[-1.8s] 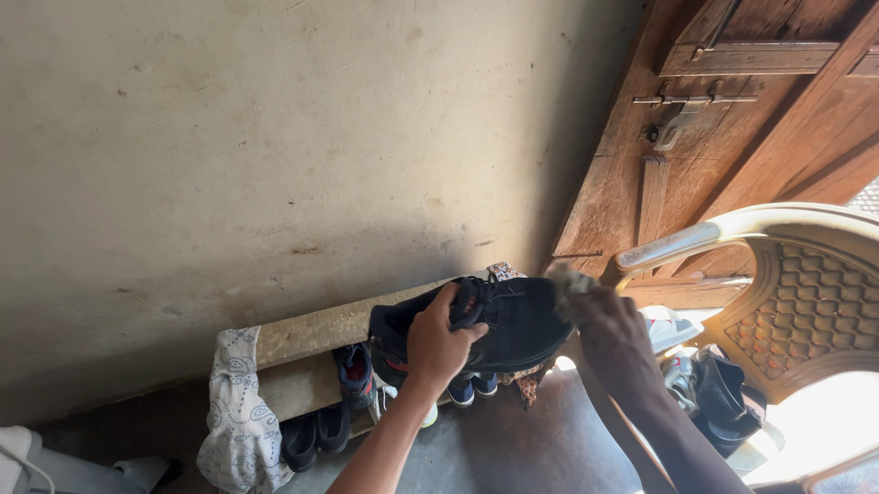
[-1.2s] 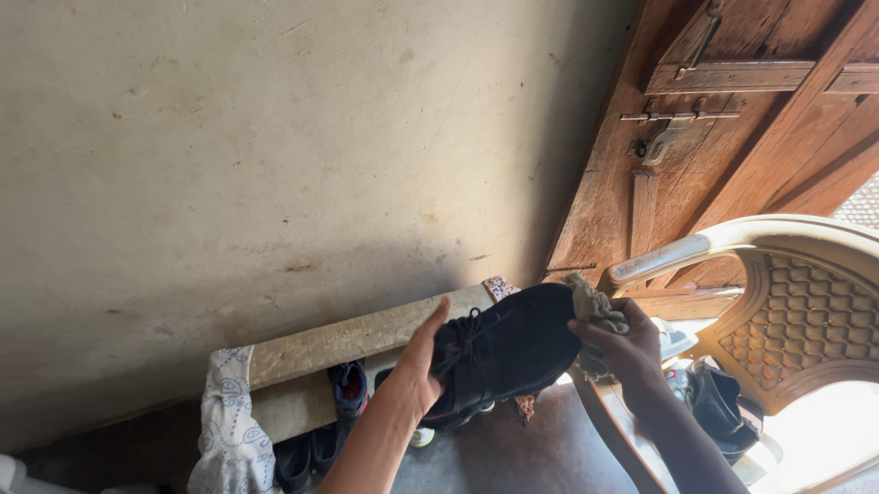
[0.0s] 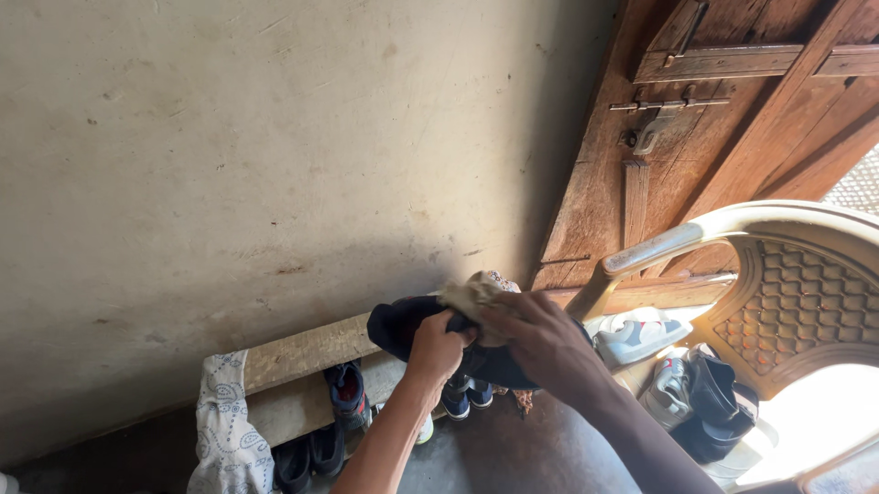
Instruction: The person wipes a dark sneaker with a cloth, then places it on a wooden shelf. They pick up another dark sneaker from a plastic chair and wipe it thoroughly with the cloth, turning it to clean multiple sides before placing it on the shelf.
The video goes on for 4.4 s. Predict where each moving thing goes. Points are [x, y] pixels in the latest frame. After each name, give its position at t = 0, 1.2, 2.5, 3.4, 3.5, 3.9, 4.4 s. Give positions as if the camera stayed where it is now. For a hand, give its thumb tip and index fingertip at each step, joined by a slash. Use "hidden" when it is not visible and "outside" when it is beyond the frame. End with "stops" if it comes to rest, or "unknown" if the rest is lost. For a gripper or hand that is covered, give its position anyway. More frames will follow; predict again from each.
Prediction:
crumpled beige wiping cloth: [477, 302] [543, 319] [481, 320] [507, 311] [486, 313] [499, 317] [501, 313]
right hand: [520, 346]/[491, 316] [559, 341]/[561, 309] [507, 346]/[496, 309] [527, 334]/[519, 298] [512, 352]/[492, 318] [519, 341]/[509, 304] [524, 336]/[514, 299]

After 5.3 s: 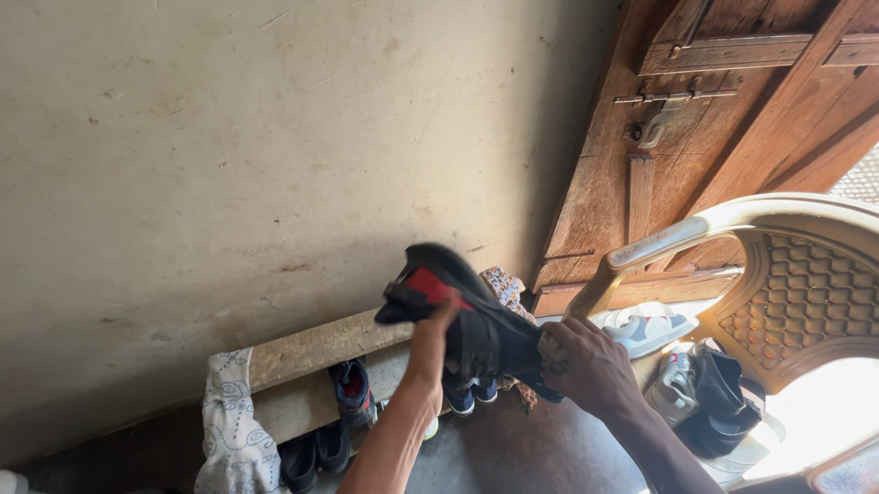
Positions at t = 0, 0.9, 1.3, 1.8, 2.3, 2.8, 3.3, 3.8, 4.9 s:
dark navy sneaker with red heel patch: [475, 327] [469, 311] [475, 310] [475, 311] [518, 316] [598, 345] [612, 371] [587, 409] [526, 434]
crumpled beige wiping cloth: [554, 354] [516, 341] [505, 299] [577, 368] [638, 362] [708, 405] [712, 452] [670, 460] [638, 450]
left hand: [453, 294]/[472, 304] [463, 290]/[473, 297] [476, 292]/[474, 282] [472, 295]/[468, 284] [538, 331]/[535, 311] [612, 378]/[619, 348] [624, 396]/[627, 381] [591, 429]/[596, 420] [538, 473]/[542, 474]
right hand: [548, 379]/[544, 329] [548, 361]/[517, 342] [528, 326]/[506, 295] [595, 384]/[577, 358] [646, 382]/[657, 357] [723, 422]/[728, 403] [724, 466]/[734, 457] [682, 479]/[695, 468] [547, 459]/[548, 457]

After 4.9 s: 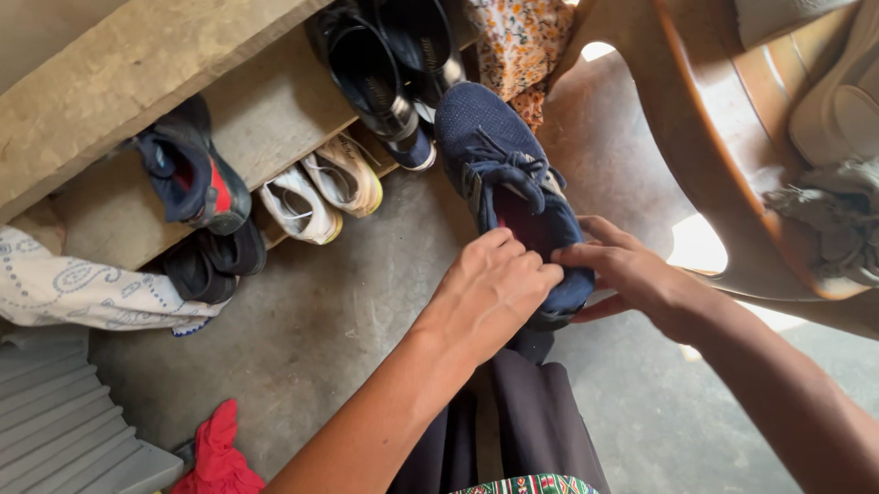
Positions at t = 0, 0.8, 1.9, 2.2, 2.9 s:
dark navy sneaker with red heel patch: [514, 195] [332, 239] [235, 271] [249, 234] [217, 140]
left hand: [534, 279]/[543, 278] [365, 293]/[305, 288] [221, 355]/[165, 312] [233, 318]/[179, 279] [153, 213]/[97, 185]
right hand: [558, 247]/[563, 229] [385, 302]/[391, 256] [291, 344]/[303, 293] [320, 302]/[327, 250] [251, 185]/[262, 150]

